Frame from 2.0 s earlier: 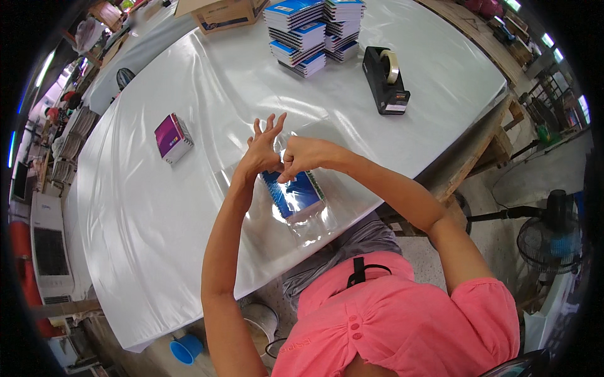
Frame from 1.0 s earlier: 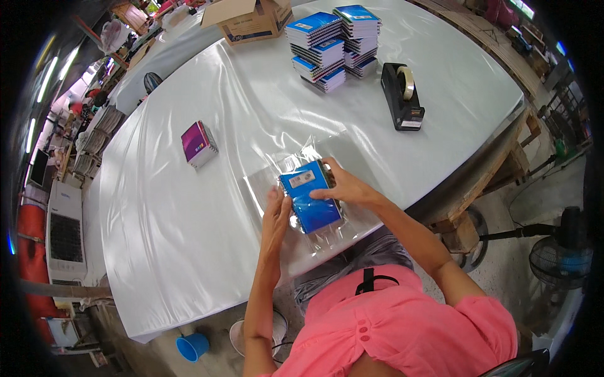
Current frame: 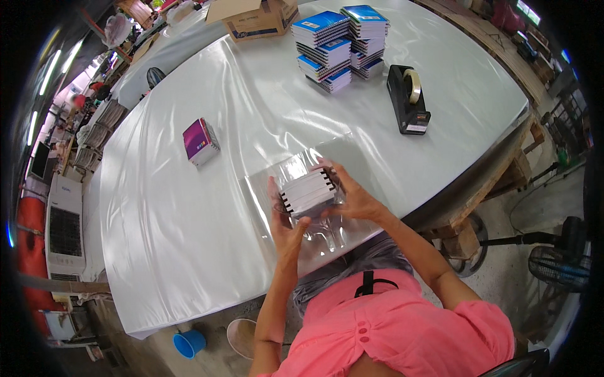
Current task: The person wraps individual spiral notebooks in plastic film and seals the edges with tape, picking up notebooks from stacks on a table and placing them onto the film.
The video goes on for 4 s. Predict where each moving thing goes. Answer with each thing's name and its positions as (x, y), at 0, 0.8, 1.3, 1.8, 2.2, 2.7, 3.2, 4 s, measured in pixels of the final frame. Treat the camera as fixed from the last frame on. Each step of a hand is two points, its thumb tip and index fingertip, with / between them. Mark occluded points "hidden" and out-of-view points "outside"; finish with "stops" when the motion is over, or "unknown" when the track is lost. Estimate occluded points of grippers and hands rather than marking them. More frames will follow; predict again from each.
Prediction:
left hand: (311, 219)/(271, 183) (300, 216)/(299, 196) (300, 201)/(296, 184) (294, 188)/(296, 169) (298, 203)/(304, 177) (299, 216)/(307, 181) stops
right hand: (322, 213)/(321, 163) (320, 205)/(318, 193) (315, 191)/(315, 185) (311, 186)/(305, 173) (315, 191)/(304, 183) (331, 206)/(310, 194) (417, 106)/(420, 110) (349, 177)/(351, 185)

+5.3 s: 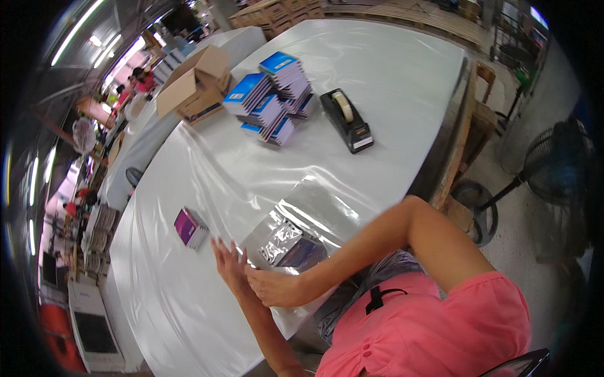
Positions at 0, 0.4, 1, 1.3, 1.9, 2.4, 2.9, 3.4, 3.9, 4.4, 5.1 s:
plastic-wrapped bundle of spiral notebooks: (291, 247) (287, 251) (285, 245) (282, 252) (283, 252) (272, 258) (287, 254) (283, 255) (283, 253) stops
left hand: (223, 246)/(214, 239) (242, 302)/(216, 288) (303, 264)/(245, 236) (256, 279)/(227, 239) (300, 267)/(245, 240) (300, 266)/(252, 242) (290, 280)/(269, 260) (275, 265)/(265, 252) (280, 278)/(266, 261) (288, 273)/(275, 254) (285, 271)/(275, 255)
right hand: (277, 292)/(269, 289) (295, 258)/(261, 245) (303, 262)/(282, 223) (301, 264)/(268, 226) (285, 272)/(284, 259) (250, 265)/(237, 256) (310, 249)/(295, 232) (301, 267)/(282, 249) (291, 262)/(289, 252) (303, 259)/(288, 244) (298, 259)/(286, 252)

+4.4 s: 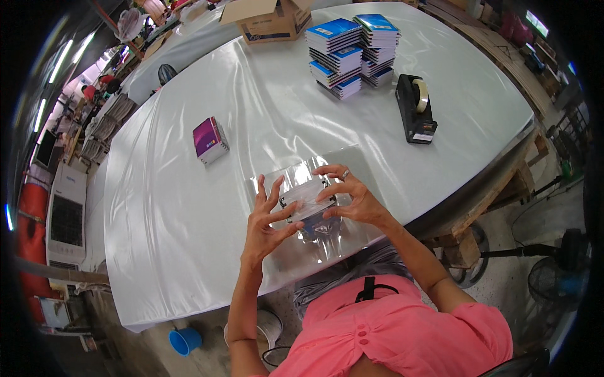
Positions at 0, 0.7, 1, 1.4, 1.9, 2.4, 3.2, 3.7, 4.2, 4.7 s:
left hand: (302, 227)/(299, 202) (300, 224)/(299, 203) (302, 219)/(297, 200) (302, 229)/(298, 205) (299, 209)/(298, 192) (297, 197)/(292, 169) (297, 200)/(302, 189) (300, 199)/(301, 180) (299, 236)/(292, 204) (300, 220)/(299, 203)
right hand: (326, 220)/(319, 198) (321, 217)/(314, 206) (319, 214)/(315, 201) (324, 219)/(319, 201) (315, 206)/(316, 200) (310, 197)/(313, 190) (312, 191)/(310, 175) (307, 189)/(307, 181) (336, 218)/(325, 194) (320, 213)/(315, 202)

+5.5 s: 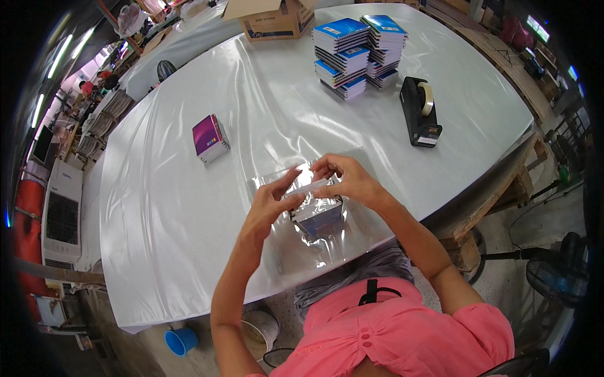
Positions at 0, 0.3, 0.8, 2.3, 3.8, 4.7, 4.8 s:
left hand: (303, 195)/(299, 177) (304, 198)/(307, 190) (305, 233)/(310, 194) (299, 231)/(313, 198) (307, 233)/(321, 200) (326, 242)/(315, 171) (328, 238)/(314, 169)
right hand: (315, 191)/(315, 182) (318, 196)/(309, 186) (315, 202)/(310, 195) (427, 143)/(428, 143) (329, 220)/(329, 232) (326, 218)/(332, 214) (331, 218)/(338, 215)

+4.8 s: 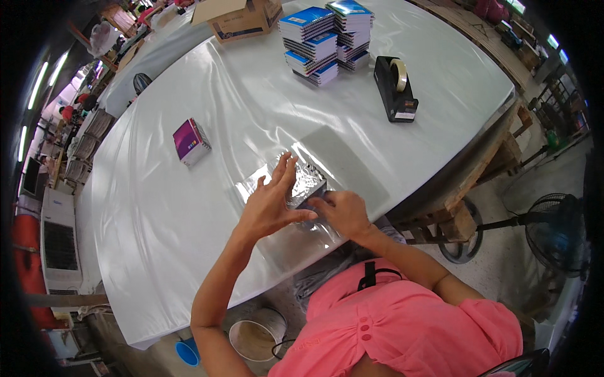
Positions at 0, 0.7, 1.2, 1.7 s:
plastic-wrapped bundle of spiral notebooks: (304, 190) (305, 191) (232, 149) (185, 133)
left hand: (315, 223)/(292, 156) (308, 211)/(288, 154) (229, 161)/(228, 115) (204, 145)/(194, 119)
right hand: (316, 203)/(323, 200) (346, 163)/(353, 146) (339, 192)/(335, 174) (341, 190)/(337, 174)

